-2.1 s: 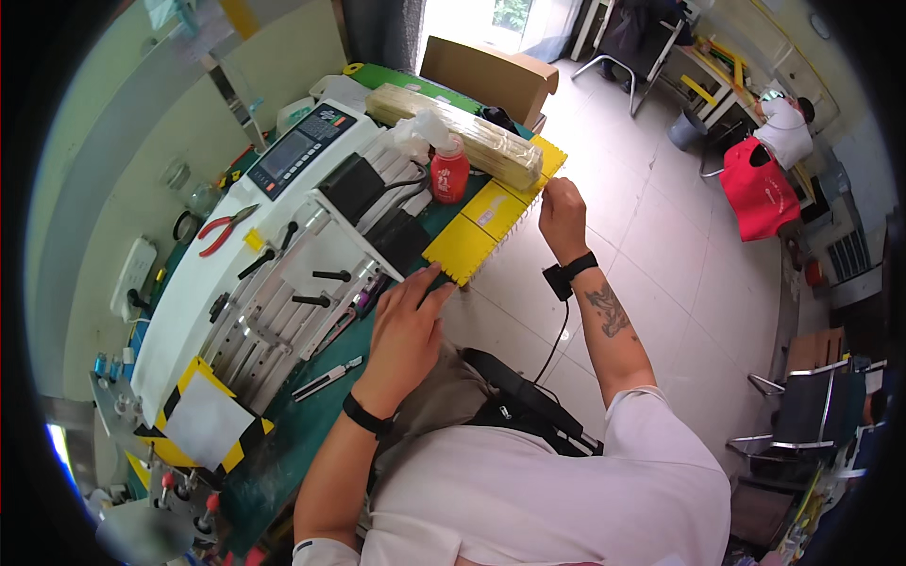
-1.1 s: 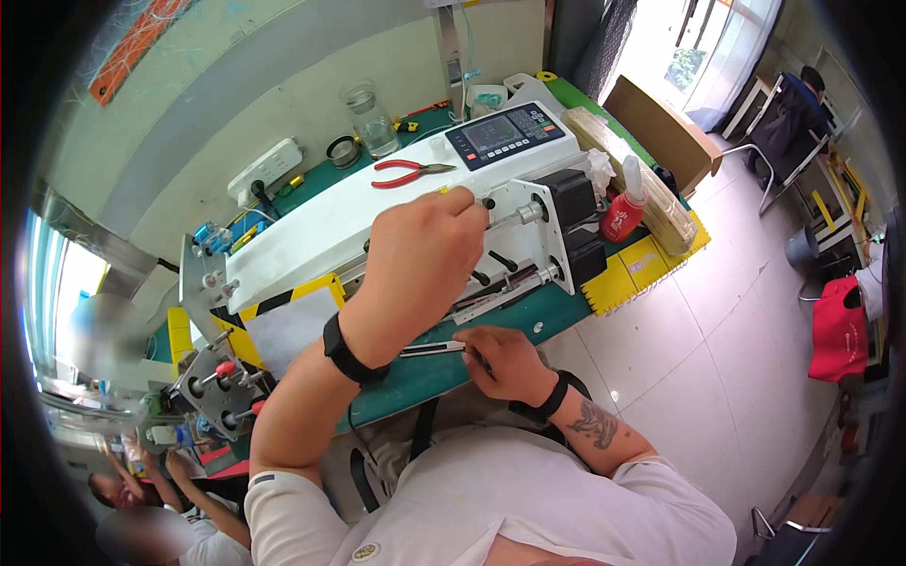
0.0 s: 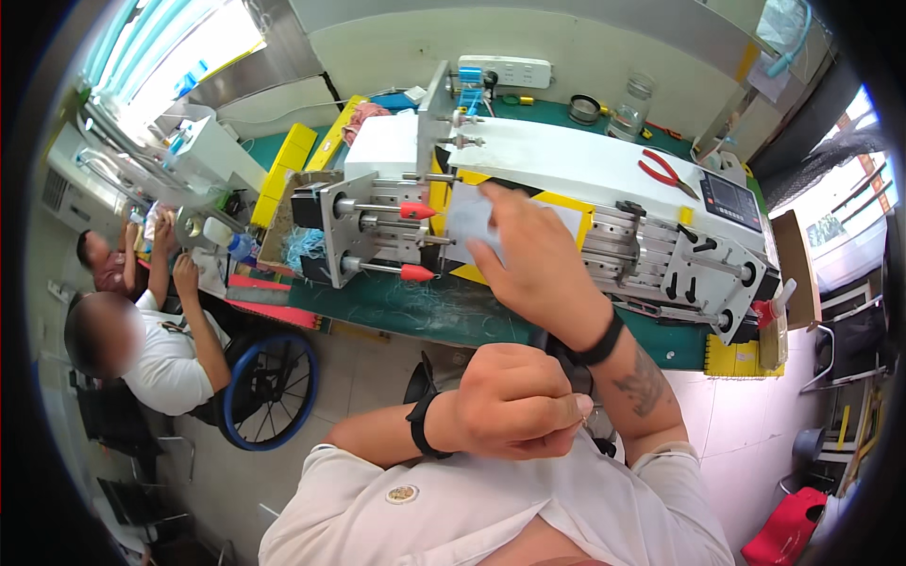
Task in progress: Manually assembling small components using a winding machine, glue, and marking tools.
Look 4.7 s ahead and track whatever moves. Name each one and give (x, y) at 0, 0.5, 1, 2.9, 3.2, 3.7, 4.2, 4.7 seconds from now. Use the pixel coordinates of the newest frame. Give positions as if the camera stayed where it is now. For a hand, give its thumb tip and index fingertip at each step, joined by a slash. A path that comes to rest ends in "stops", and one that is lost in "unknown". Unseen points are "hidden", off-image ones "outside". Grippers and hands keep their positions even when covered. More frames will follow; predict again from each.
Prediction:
thin small rod: (586, 415) (555, 293) (694, 351) hidden hidden hidden hidden hidden
left hand: (573, 406)/(591, 404) (545, 310)/(543, 312) (667, 366)/(690, 353) (658, 367)/(698, 359) (665, 370)/(699, 368) (650, 377)/(663, 375) (638, 337)/(636, 337) (640, 335)/(642, 330)
right hand: (485, 240)/(481, 196) (540, 296)/(539, 266) (702, 357)/(709, 352) (774, 370)/(775, 371) (774, 417)/(772, 420) (703, 394)/(706, 395) (683, 337)/(686, 337) (698, 323)/(701, 324)

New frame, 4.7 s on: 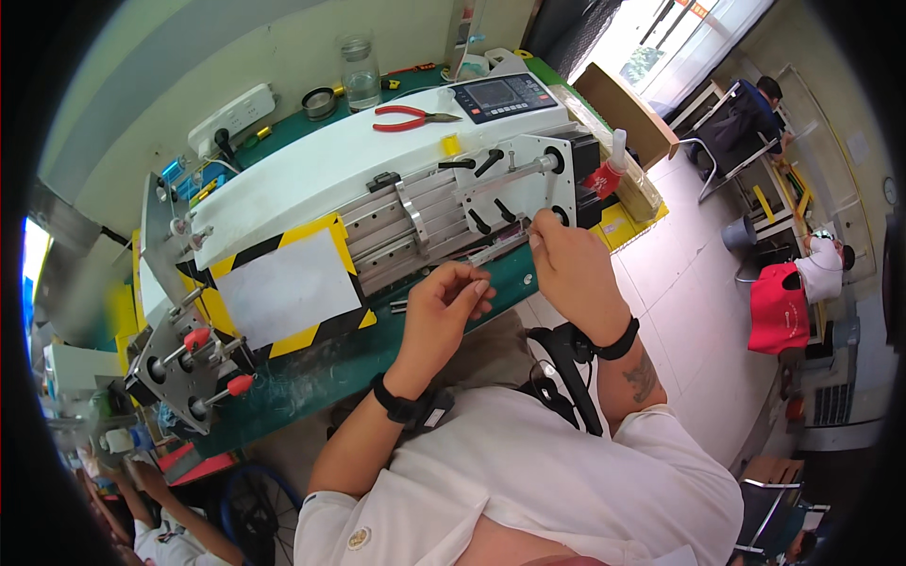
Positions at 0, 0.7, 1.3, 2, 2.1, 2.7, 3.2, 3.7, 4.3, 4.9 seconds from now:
thin small rod: (490, 282) (358, 332) (264, 367) (264, 369) (264, 369) (264, 369) (264, 369) hidden hidden hidden
left hand: (481, 284)/(482, 277) (361, 437)/(380, 416) (285, 411)/(274, 355) (274, 383)/(274, 359) (292, 397)/(288, 379) (272, 351)/(265, 345) (252, 399)/(251, 400) (377, 371)/(380, 372) (527, 290)/(558, 256) (526, 289)/(556, 255)
right hand: (533, 236)/(538, 235) (486, 291)/(491, 295) (291, 372)/(272, 363) (318, 381)/(269, 353) (310, 389)/(265, 361) (326, 358)/(275, 348) (332, 364)/(283, 349) (583, 237)/(579, 222) (655, 221)/(656, 221) (651, 213)/(652, 216)

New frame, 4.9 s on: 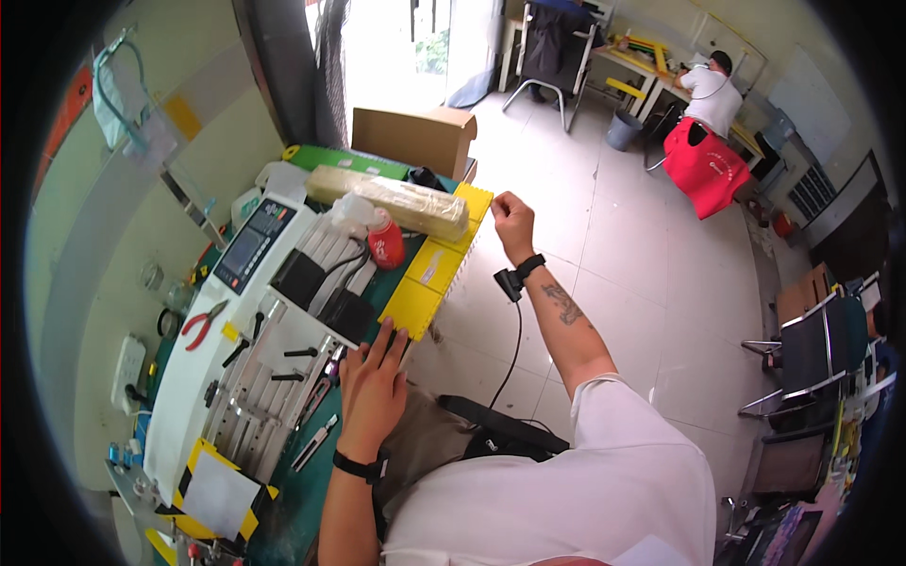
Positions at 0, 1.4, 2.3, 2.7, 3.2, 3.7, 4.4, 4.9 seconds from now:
thin small rod: hidden (360, 436) (314, 451) (301, 459) (289, 430) (276, 388) (278, 408) (231, 547)
left hand: (397, 378)/(400, 334) (343, 452)/(353, 444) (314, 455)/(314, 457) (298, 466)/(294, 465) (287, 435)/(281, 428) (261, 387)/(244, 370) (254, 409)/(247, 382) outside/(225, 564)
right hand: (492, 204)/(494, 207) (376, 424)/(370, 418) (326, 456)/(317, 453) (304, 418)/(299, 414) (288, 327)/(285, 323) (320, 386)/(321, 387) (322, 412)/(322, 412) (262, 476)/(259, 477)

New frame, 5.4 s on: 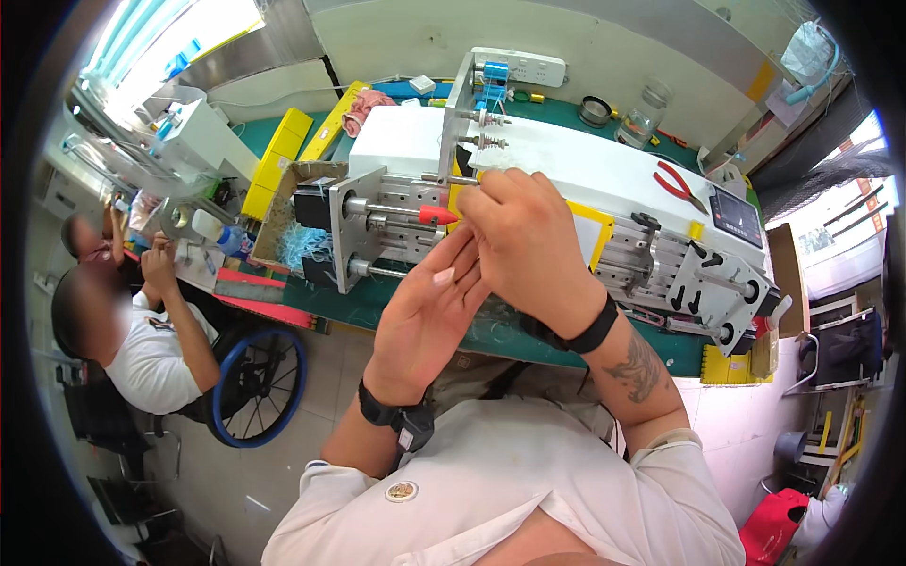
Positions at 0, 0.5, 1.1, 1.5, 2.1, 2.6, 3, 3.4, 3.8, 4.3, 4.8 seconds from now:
left hand: (447, 272)/(472, 223) (443, 223)/(472, 207) (449, 272)/(470, 253) (467, 218)/(469, 191) (445, 213)/(443, 212) (432, 238)/(433, 247) (396, 217)/(398, 221) (411, 240)/(410, 239) (436, 256)/(440, 250) (477, 364)/(479, 357) (543, 355)/(545, 345)
right hand: (477, 232)/(470, 215) (534, 266)/(528, 227) (494, 270)/(472, 234) (517, 263)/(477, 218) (511, 265)/(471, 216) (509, 269)/(476, 222) (506, 269)/(486, 225) (510, 273)/(494, 228) (520, 288)/(504, 247) (594, 355)/(577, 339) (591, 377)/(578, 369)

